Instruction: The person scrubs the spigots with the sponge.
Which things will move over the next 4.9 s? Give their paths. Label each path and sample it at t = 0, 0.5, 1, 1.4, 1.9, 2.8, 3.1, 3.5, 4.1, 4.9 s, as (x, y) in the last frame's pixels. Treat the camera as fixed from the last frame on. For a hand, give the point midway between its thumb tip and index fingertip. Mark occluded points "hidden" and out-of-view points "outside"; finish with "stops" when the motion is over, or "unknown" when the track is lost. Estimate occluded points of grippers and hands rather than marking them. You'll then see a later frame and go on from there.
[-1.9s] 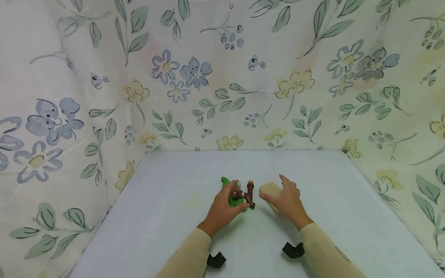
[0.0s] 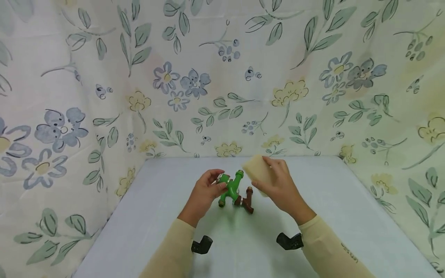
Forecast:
beige sponge: (258, 173) (243, 180) (246, 180) (255, 176) (241, 187) (249, 183) (251, 183) (258, 179) (246, 187) (244, 189)
green plastic spigot: (232, 186) (230, 184) (233, 185) (236, 185) (231, 180) (238, 186) (239, 186) (242, 187) (236, 186) (233, 180)
left hand: (224, 179) (225, 174) (229, 176) (230, 176) stops
right hand: (258, 169) (243, 180) (247, 178) (255, 173) (241, 187) (248, 183) (250, 181) (257, 178) (246, 186) (243, 189)

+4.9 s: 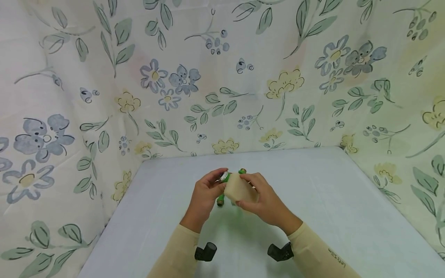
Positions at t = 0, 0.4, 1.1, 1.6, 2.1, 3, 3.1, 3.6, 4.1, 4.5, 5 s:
beige sponge: (238, 189) (242, 186) (255, 178) (249, 181) (238, 191) (241, 190) (244, 189) (249, 188) (249, 188) (238, 197) (245, 187)
green plastic spigot: (227, 181) (231, 186) (236, 187) (234, 188) (227, 180) (229, 185) (232, 188) (234, 189) (233, 189) (228, 178) (227, 184)
right hand: (237, 190) (241, 185) (253, 175) (249, 180) (238, 190) (240, 189) (242, 188) (248, 184) (248, 184) (236, 194) (243, 185)

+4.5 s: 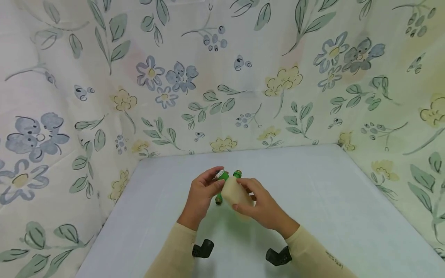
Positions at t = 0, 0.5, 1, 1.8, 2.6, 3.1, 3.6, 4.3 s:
beige sponge: (236, 196) (243, 185) (242, 188) (250, 181) (247, 187) (244, 191) (243, 189) (245, 186)
right hand: (235, 192) (242, 184) (242, 184) (250, 177) (246, 181) (243, 185) (242, 185) (245, 182)

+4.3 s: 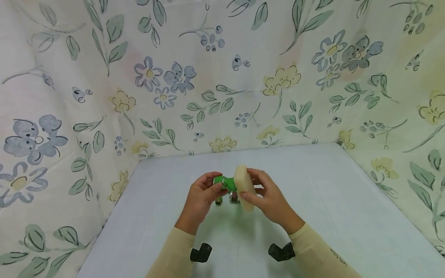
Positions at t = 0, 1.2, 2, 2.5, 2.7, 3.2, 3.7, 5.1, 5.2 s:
beige sponge: (244, 186) (245, 187) (242, 192) (243, 190) (245, 187) (246, 186) (253, 182) (241, 187) (240, 186)
left hand: (221, 180) (223, 181) (221, 181) (222, 181) (222, 181) (222, 181) (223, 182) (235, 192) (237, 193)
right hand: (244, 182) (244, 183) (241, 187) (242, 184) (243, 183) (246, 181) (253, 177) (241, 183) (241, 182)

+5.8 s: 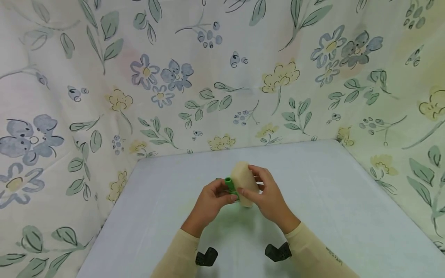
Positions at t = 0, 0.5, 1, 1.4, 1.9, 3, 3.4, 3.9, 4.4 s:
beige sponge: (244, 183) (251, 178) (249, 181) (242, 186) (236, 190) (252, 179) (249, 182) (242, 187) (238, 190)
green plastic spigot: (231, 188) (233, 185) (233, 186) (230, 186) (237, 168) (235, 187) stops
right hand: (244, 178) (250, 174) (249, 175) (241, 180) (235, 186) (251, 174) (248, 177) (240, 183) (237, 184)

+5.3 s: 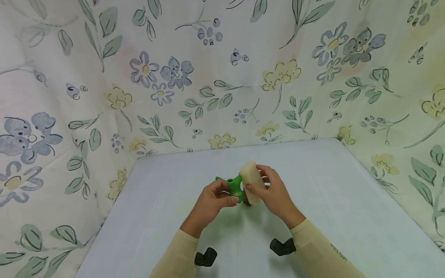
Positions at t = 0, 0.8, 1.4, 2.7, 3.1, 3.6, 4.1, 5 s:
beige sponge: (252, 181) (239, 193) (237, 197) (238, 194) (238, 194) (242, 195) (235, 197) (240, 193)
green plastic spigot: (236, 187) (228, 179) (224, 173) (226, 172) (227, 171) (230, 175) (227, 172) (226, 176)
left hand: (235, 197) (233, 194) (227, 182) (228, 182) (227, 182) (228, 184) (225, 180) (228, 185)
right hand: (251, 176) (237, 188) (235, 191) (237, 188) (237, 187) (238, 187) (233, 193) (238, 186)

